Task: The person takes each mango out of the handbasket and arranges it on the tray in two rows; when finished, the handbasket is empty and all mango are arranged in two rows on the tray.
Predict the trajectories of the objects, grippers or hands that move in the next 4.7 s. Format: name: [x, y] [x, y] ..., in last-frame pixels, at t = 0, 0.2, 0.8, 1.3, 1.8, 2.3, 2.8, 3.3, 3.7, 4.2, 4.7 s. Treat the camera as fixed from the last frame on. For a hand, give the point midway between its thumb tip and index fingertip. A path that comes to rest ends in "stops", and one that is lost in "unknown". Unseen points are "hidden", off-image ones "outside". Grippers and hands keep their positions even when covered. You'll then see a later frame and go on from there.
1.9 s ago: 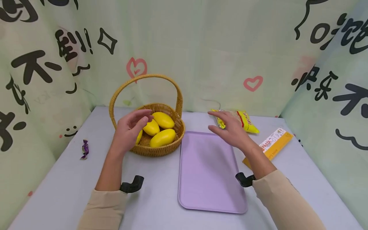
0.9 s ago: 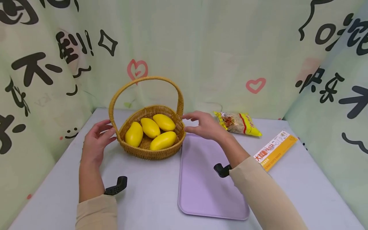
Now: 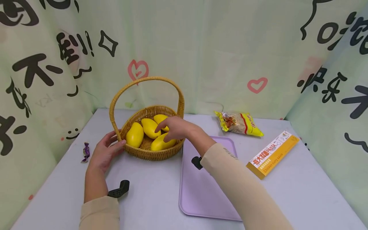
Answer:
yellow mango: [163, 142] [163, 142] [159, 143] [158, 140] [168, 128] [188, 124] [200, 130] [205, 139] [204, 146] [201, 149] [197, 149]
right hand: [166, 136] [166, 138] [165, 143] [164, 138] [171, 125] [191, 119] [203, 124] [207, 132] [206, 139] [199, 141] [198, 144]

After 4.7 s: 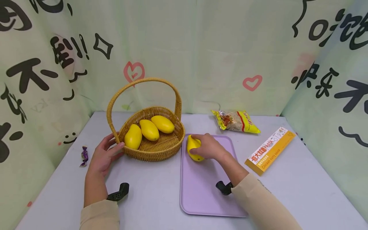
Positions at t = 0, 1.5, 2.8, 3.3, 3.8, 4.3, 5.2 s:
yellow mango: [163, 125] [163, 125] [163, 125] [161, 122] [163, 122] [163, 124] [160, 116]
right hand: [196, 143] [185, 127] [165, 121] [164, 118] [165, 122] [165, 125] [165, 119]

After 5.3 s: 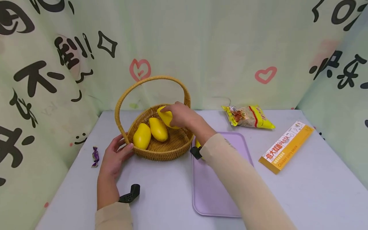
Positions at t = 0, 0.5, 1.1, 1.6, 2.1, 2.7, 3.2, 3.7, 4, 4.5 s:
yellow mango: [169, 118] [175, 119] [192, 121] [209, 120] [222, 126] [229, 137] [231, 145] stops
right hand: [173, 118] [176, 119] [193, 120] [209, 118] [222, 123] [228, 133] [230, 141] [229, 142] [229, 141] [227, 131]

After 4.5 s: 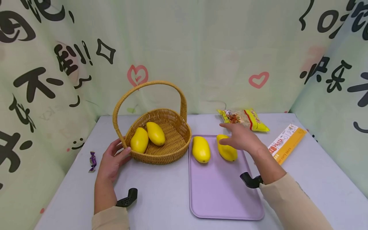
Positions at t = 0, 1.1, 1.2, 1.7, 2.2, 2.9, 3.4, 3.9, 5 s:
yellow mango: [155, 134] [155, 134] [155, 134] [155, 134] [155, 134] [155, 134] [156, 133] [155, 134] [162, 124]
right hand: [223, 133] [196, 121] [192, 121] [178, 123] [170, 122] [161, 122] [158, 125] [158, 128] [164, 119]

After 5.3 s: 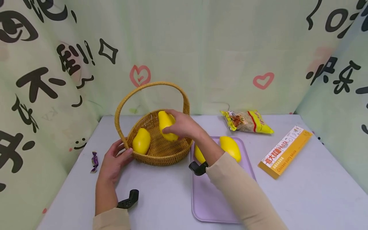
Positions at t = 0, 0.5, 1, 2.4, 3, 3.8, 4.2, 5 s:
yellow mango: [168, 126] [176, 122] [189, 123] [212, 157] [213, 175] [210, 191] [207, 188] [200, 187]
right hand: [170, 121] [177, 116] [191, 118] [210, 148] [209, 167] [205, 183] [203, 182] [204, 178]

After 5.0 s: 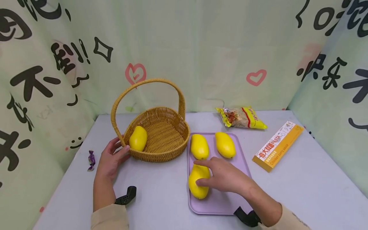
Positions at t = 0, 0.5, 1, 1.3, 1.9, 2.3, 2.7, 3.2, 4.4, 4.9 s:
yellow mango: [138, 139] [138, 139] [138, 139] [138, 139] [138, 139] [138, 139] [138, 139] [139, 139] [147, 137] [155, 134]
right hand: [200, 173] [195, 152] [181, 134] [177, 124] [161, 120] [155, 121] [147, 124] [142, 133] [150, 131] [158, 129]

